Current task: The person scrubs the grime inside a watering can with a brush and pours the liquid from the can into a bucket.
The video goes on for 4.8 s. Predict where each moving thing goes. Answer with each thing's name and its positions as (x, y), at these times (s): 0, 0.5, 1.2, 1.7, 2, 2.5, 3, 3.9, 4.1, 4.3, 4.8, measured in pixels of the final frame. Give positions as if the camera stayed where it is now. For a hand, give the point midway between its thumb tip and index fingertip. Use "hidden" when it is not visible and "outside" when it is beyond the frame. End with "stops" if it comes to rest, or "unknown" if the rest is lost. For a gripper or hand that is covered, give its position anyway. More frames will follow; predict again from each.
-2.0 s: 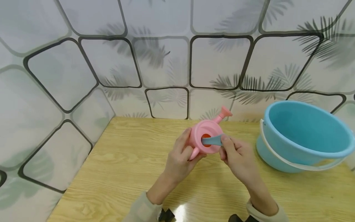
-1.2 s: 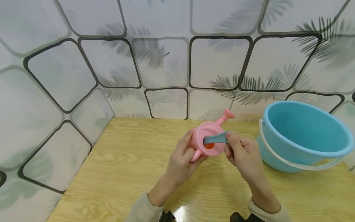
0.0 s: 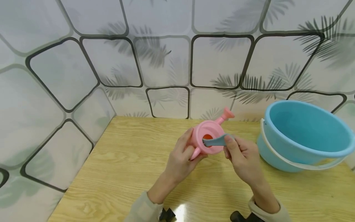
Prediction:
pink toy watering can: (209, 136) (209, 136) (212, 139) (211, 137) (210, 137) (211, 137) (212, 139) (212, 139) (212, 138) (213, 139) (214, 141)
left hand: (200, 154) (200, 154) (203, 157) (202, 156) (201, 155) (202, 156) (203, 156) (204, 157) (203, 157) (204, 157) (205, 159)

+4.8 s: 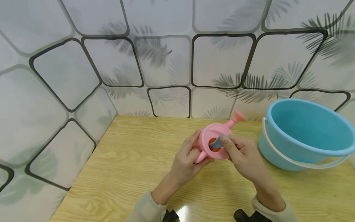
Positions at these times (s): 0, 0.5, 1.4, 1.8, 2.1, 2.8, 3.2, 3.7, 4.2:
pink toy watering can: (215, 141) (216, 142) (214, 140) (214, 140) (212, 139) (212, 139) (214, 141) (211, 138) (208, 136)
small blue brush: (217, 144) (222, 145) (219, 146) (215, 146) (214, 145) (213, 146) (214, 151) (215, 146) (211, 148)
left hand: (206, 158) (206, 159) (203, 156) (203, 156) (201, 155) (201, 155) (202, 156) (200, 154) (197, 152)
right hand: (221, 144) (226, 147) (219, 147) (213, 152) (213, 147) (214, 150) (215, 157) (212, 148) (209, 148)

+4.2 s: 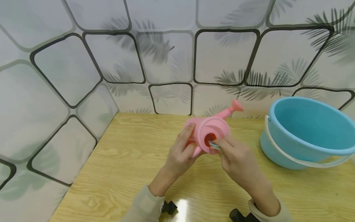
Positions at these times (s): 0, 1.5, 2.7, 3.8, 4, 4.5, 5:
small blue brush: (214, 146) (218, 142) (218, 139) (214, 142) (214, 143) (215, 143) (216, 142)
left hand: (200, 149) (202, 152) (206, 152) (205, 149) (204, 152) (207, 153) (208, 154)
right hand: (212, 146) (223, 150) (223, 146) (220, 149) stops

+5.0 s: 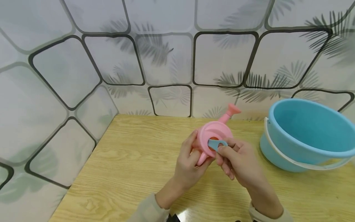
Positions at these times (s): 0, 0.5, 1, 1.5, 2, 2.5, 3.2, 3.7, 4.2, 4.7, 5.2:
small blue brush: (215, 144) (215, 143) (217, 143) (218, 143) (217, 144) (218, 144) (223, 144) (221, 146) (220, 145) (222, 145) (224, 146)
right hand: (218, 151) (218, 150) (220, 150) (221, 150) (222, 150) (224, 149) (228, 150) (226, 153) (226, 152) (228, 153) (229, 155)

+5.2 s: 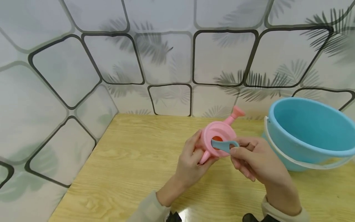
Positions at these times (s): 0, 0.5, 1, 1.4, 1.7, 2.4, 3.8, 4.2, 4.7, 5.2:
right hand: (229, 154) (230, 156) (230, 156) (231, 152) (226, 150) (220, 150) (229, 152) (228, 152) (228, 145) (226, 146)

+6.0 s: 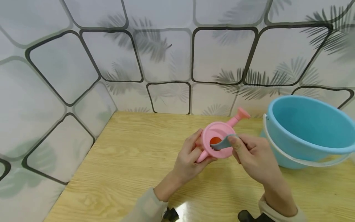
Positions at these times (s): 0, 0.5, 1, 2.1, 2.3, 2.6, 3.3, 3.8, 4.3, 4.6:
pink toy watering can: (218, 139) (216, 137) (216, 137) (215, 135) (214, 134) (212, 131) (214, 135) stops
small blue brush: (223, 144) (219, 145) (220, 143) (224, 136) (216, 137) (218, 135) (224, 135) (222, 135) (217, 137) (219, 137)
left hand: (211, 155) (207, 154) (204, 154) (206, 153) (205, 152) (203, 151) (207, 155) stops
right hand: (228, 147) (220, 153) (220, 147) (232, 139) (222, 140) (225, 137) (231, 137) (228, 137) (221, 141) (224, 143)

